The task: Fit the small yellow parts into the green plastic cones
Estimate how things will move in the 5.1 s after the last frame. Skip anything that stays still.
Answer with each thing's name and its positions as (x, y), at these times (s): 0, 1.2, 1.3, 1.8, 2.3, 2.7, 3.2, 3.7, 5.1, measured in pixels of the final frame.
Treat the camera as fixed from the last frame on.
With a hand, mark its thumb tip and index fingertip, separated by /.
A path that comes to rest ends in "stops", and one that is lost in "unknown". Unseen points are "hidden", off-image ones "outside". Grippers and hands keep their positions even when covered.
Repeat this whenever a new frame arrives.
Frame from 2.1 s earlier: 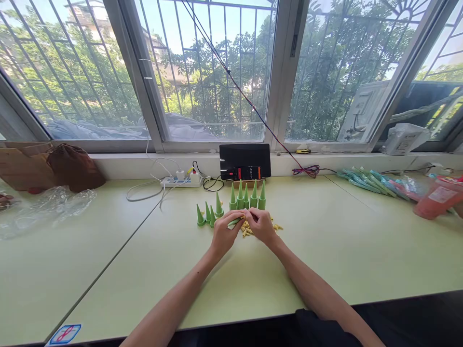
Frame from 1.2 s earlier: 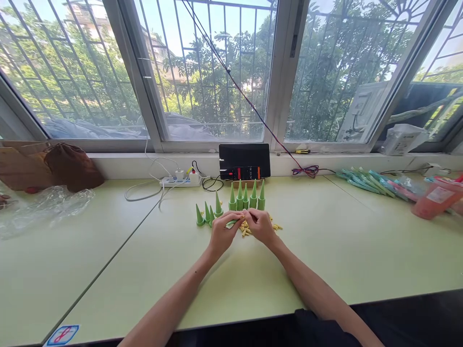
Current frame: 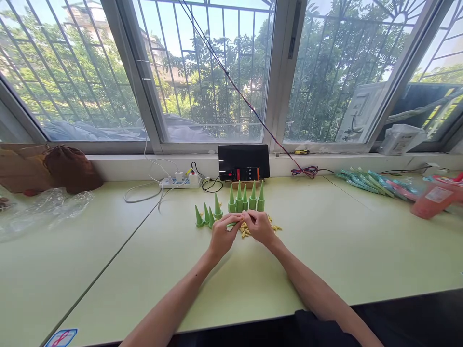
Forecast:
green plastic cone: (233, 223) (235, 223) (234, 223) (236, 224) (239, 225) (246, 233) (249, 239) (250, 238) (203, 204)
left hand: (242, 222)/(245, 221) (245, 222)/(246, 221) (244, 221)/(245, 220) (245, 221)/(245, 217) (246, 226)/(246, 225) (250, 234)/(246, 242) (255, 241)/(252, 250) (255, 241)/(254, 246) (207, 203)/(204, 212)
right hand: (244, 213)/(253, 225) (248, 208)/(253, 219) (246, 210)/(249, 219) (246, 212)/(246, 219) (247, 212)/(247, 220) (251, 211)/(257, 223) (255, 213)/(258, 228) (253, 208)/(257, 222) (249, 206)/(253, 220)

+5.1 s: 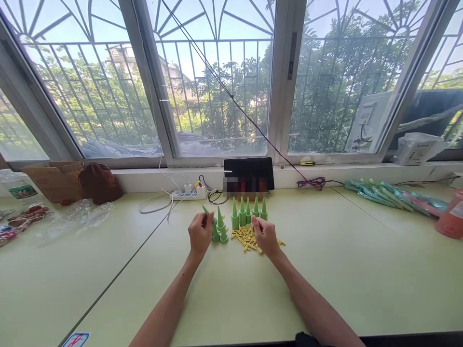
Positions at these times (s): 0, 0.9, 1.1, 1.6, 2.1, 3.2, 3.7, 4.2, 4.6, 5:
green plastic cone: (248, 207) (248, 207) (248, 207) (248, 207) hidden (250, 207) (249, 209) (251, 231) (248, 235) (242, 230)
left hand: (213, 214)/(210, 223) (215, 215)/(213, 218) (206, 214)/(206, 214) (248, 248)/(250, 249) (250, 249)/(250, 256) (250, 250)/(250, 257) (250, 250)/(251, 255) (244, 240)/(243, 248) (250, 245)/(249, 236) (246, 240)/(243, 234)
right hand: (253, 219)/(257, 232) (251, 219)/(256, 234) (250, 220)/(255, 234) (251, 221)/(250, 229) (248, 207)/(249, 198) (250, 198)/(250, 207) (248, 187)/(250, 197) (251, 213)/(253, 223) (248, 218)/(249, 227) (255, 216)/(253, 222)

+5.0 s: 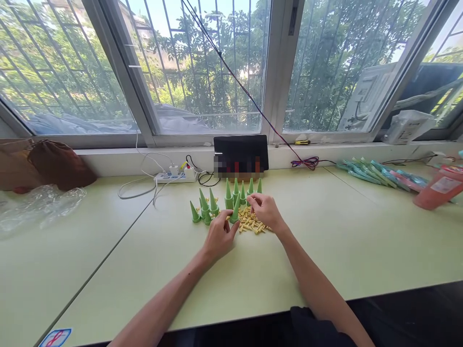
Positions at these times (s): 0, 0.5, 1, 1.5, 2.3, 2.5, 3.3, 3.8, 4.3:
small yellow part: hidden hidden (241, 221) (240, 224) (238, 219) (239, 216) (237, 210) stops
right hand: (248, 197)/(246, 204) (248, 216)/(243, 215) (242, 221)/(239, 221) (242, 230)/(242, 228) (241, 224)/(242, 229) (240, 217)/(239, 221) (240, 207)/(241, 210) stops

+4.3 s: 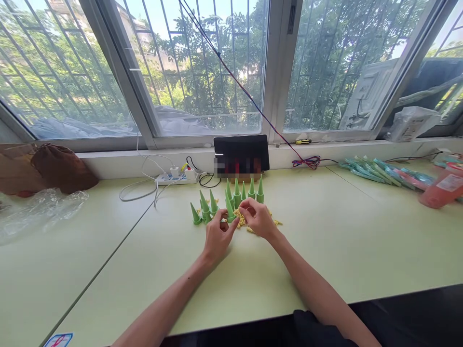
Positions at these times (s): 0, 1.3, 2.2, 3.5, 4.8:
left hand: (238, 219)/(231, 215) (237, 219)/(231, 216) (237, 218)/(231, 214) (237, 220)/(232, 214) (229, 214)/(234, 227)
right hand: (241, 209)/(241, 211) (238, 210)/(244, 216) (235, 214)/(244, 222) (239, 211)/(249, 223) (242, 205)/(245, 216)

